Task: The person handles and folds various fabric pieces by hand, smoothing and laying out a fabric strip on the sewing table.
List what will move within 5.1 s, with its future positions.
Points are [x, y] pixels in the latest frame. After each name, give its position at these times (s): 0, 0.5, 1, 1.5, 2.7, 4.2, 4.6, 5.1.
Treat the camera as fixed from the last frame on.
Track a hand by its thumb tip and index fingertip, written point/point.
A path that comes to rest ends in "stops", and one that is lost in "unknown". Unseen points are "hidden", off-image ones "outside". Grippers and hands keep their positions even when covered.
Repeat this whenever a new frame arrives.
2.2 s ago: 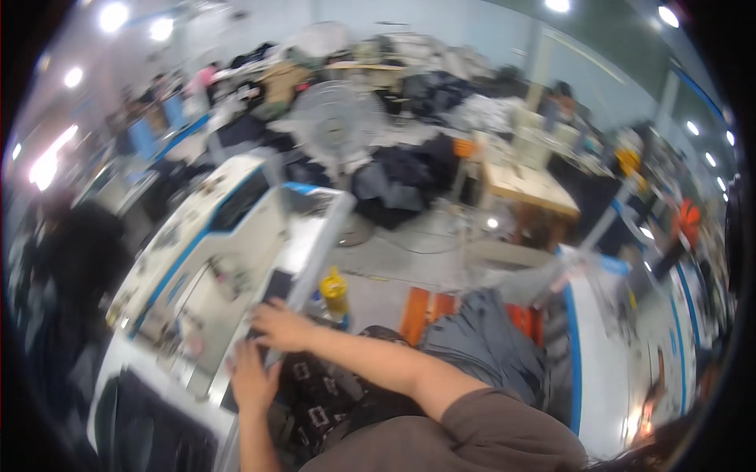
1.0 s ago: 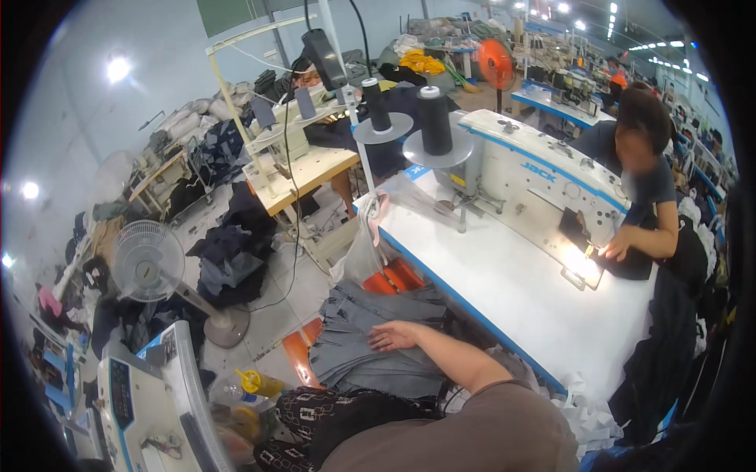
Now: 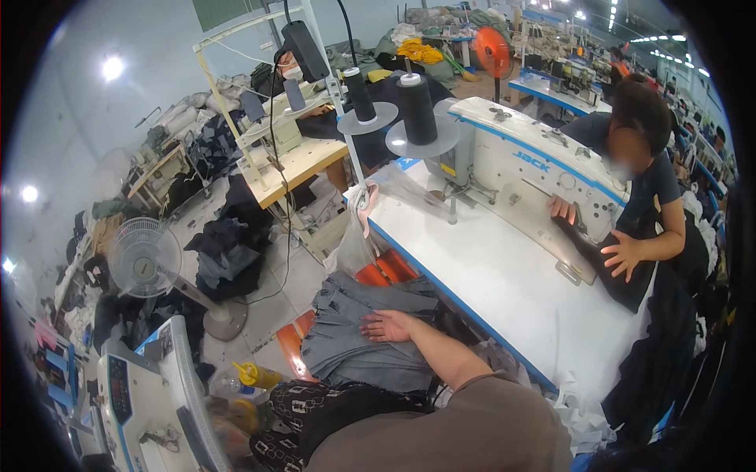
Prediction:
dark denim fabric strip: [194, 437] [192, 434] [190, 436] [188, 429] [193, 443] [246, 435] [261, 413] [261, 397]
left hand: outside/[204, 469] outside/[203, 469] outside outside/[201, 469] outside [223, 444]/[215, 432] [222, 443]/[215, 428] [186, 419]/[180, 406]
right hand: [374, 311]/[362, 320] [373, 311]/[361, 321] [372, 312]/[360, 321] [370, 313]/[357, 323] [373, 312]/[361, 322] [246, 427]/[219, 409] [260, 419]/[250, 416] [304, 393]/[289, 391]

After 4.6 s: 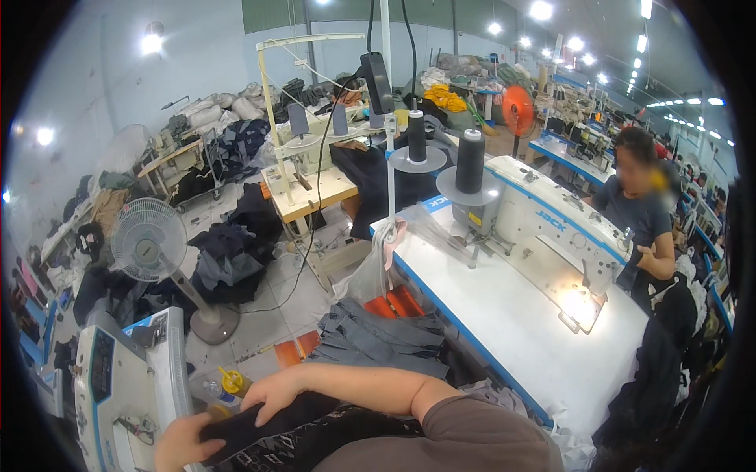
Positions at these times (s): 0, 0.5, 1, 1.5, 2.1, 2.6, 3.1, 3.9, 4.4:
dark denim fabric strip: [267, 421] [270, 405] [243, 395] outside hidden hidden hidden hidden hidden
left hand: [219, 445]/[213, 429] [183, 414]/[178, 400] [176, 436]/[167, 428] unknown
right hand: [265, 428]/[252, 423] [314, 407]/[297, 403] [316, 341]/[312, 327] [193, 448]/[187, 445] unknown

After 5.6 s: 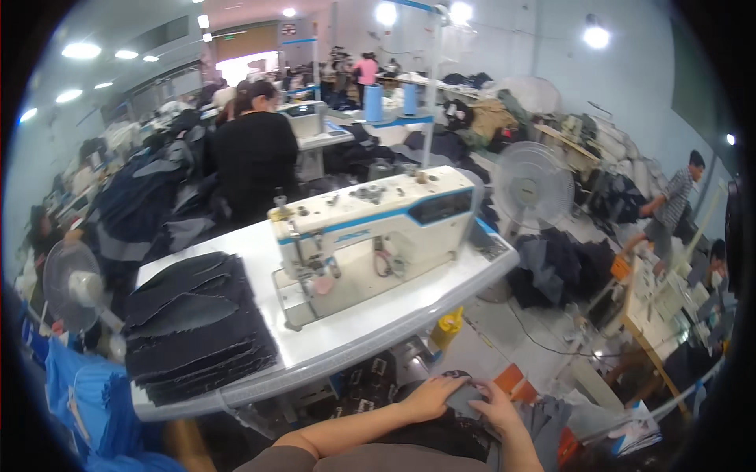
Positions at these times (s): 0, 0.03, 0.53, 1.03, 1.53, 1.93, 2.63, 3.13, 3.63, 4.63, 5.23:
dark denim fabric strip with gray reverse: [464, 399] [462, 401] [449, 410] [453, 405] [452, 409] [449, 399] [447, 396] [450, 396] [492, 380] [483, 388] [492, 365]
left hand: [442, 401]/[463, 374] [444, 404]/[465, 376] [442, 411]/[451, 394] [439, 413]/[451, 408] [446, 412]/[452, 406] [441, 390]/[455, 384] [443, 380]/[452, 371] [446, 380]/[449, 372] [475, 400]/[467, 395] [479, 371]/[476, 365] [488, 405]/[489, 384]
right hand: [469, 396]/[468, 381] [468, 401]/[469, 383] [454, 404]/[450, 388] [461, 409]/[457, 386] [458, 403]/[461, 396] [463, 409]/[457, 400] [447, 426]/[439, 414] [447, 434]/[442, 419] [506, 363]/[510, 352] [483, 369]/[493, 361] [494, 354]/[499, 343]

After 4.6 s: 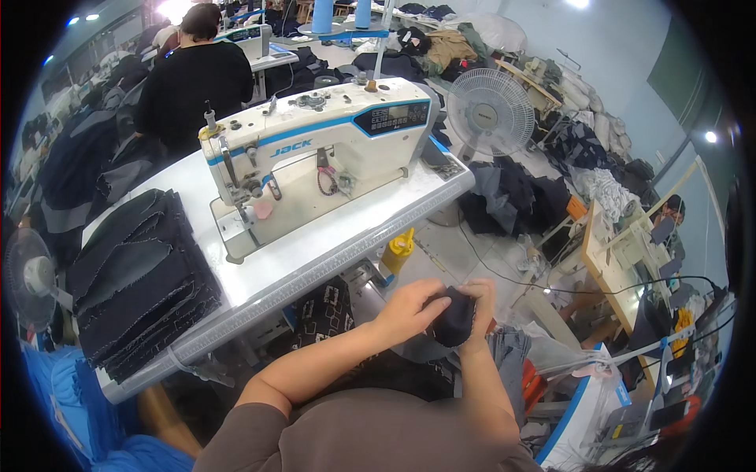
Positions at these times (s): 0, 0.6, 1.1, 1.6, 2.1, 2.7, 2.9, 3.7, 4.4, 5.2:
dark denim fabric strip with gray reverse: [450, 321] [458, 295] [439, 317] [435, 321] [436, 327] [428, 331] [431, 320] [414, 336] [419, 332] [422, 327]
left hand: [444, 302]/[441, 295] [456, 340]/[455, 316] [424, 305]/[425, 292] [431, 299]/[426, 295] [430, 308]/[427, 305] [425, 306]/[421, 302] [422, 300]/[421, 297] [414, 317]/[415, 312] [414, 313]/[421, 299] [425, 308]/[429, 302]
right hand: [449, 300]/[460, 291] [459, 284]/[465, 272] [442, 294]/[451, 285] [437, 305]/[444, 288] [439, 310]/[447, 298] [446, 319]/[439, 307] [453, 312]/[442, 292] [430, 322]/[430, 316] [439, 315]/[439, 309] [432, 313]/[435, 306]

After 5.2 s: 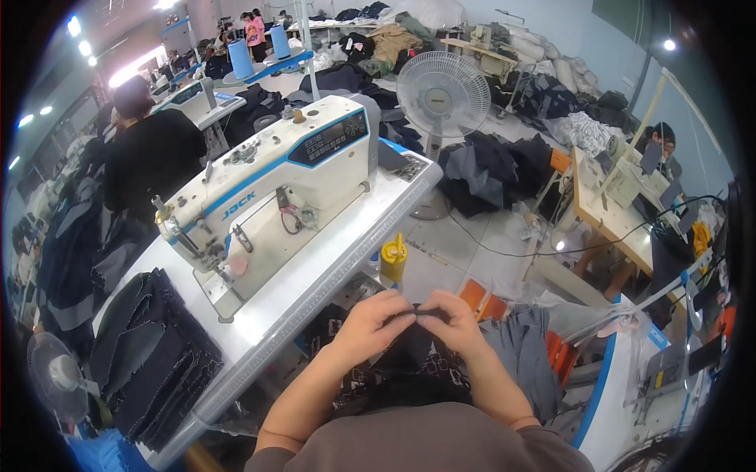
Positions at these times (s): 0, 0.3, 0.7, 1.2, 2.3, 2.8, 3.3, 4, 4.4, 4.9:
dark denim fabric strip with gray reverse: [411, 343] [416, 333] [413, 332] [398, 318] [400, 340] [395, 344] [411, 310] [430, 337] [430, 336] [415, 342]
left hand: [409, 324]/[411, 317] [414, 308]/[416, 299] [410, 306]/[415, 295] [294, 310]/[303, 284] [393, 327]/[401, 316] [389, 325]/[394, 316] [401, 325]/[395, 321] [425, 314]/[418, 312] [422, 317]/[417, 318] [415, 321]/[411, 318]
right hand: [418, 326]/[420, 318] [428, 306]/[428, 297] [435, 324]/[424, 292] [465, 322]/[457, 315] [420, 357]/[405, 344] [411, 386]/[401, 371] [436, 315]/[434, 301] [431, 312]/[438, 299] [429, 318]/[438, 307] [426, 313]/[434, 301]

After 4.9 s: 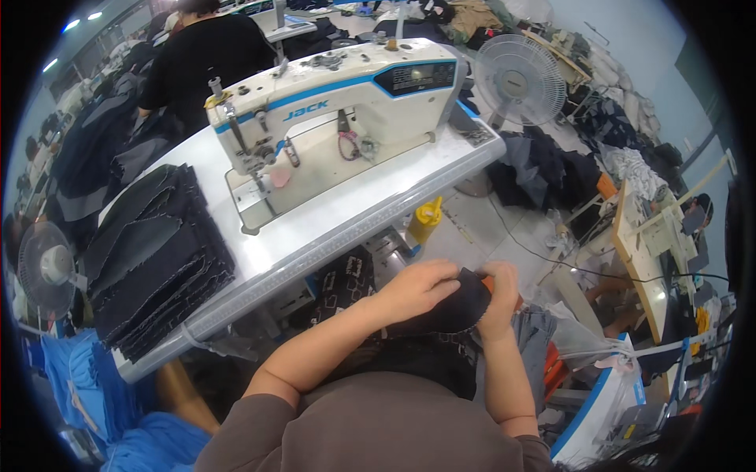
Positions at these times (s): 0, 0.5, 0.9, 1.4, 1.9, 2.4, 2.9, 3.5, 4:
dark denim fabric strip with gray reverse: [449, 310] [442, 324] [434, 306] [419, 315] [432, 303] [493, 282] [499, 271] [376, 201] [382, 201]
left hand: [456, 288]/[452, 284] [443, 298]/[442, 291] [433, 288]/[431, 276] [429, 294]/[428, 286] [433, 280]/[444, 263] [424, 322]/[436, 293] [409, 293]/[418, 271] [314, 232]/[311, 204] [366, 254]/[367, 207]
right hand: [469, 283]/[480, 275] [454, 308]/[458, 294] [448, 290]/[447, 274] [448, 302]/[444, 288] [463, 282]/[457, 277] [554, 242]/[551, 231] [584, 236]/[585, 222] [445, 161]/[454, 168] [439, 165]/[450, 173]

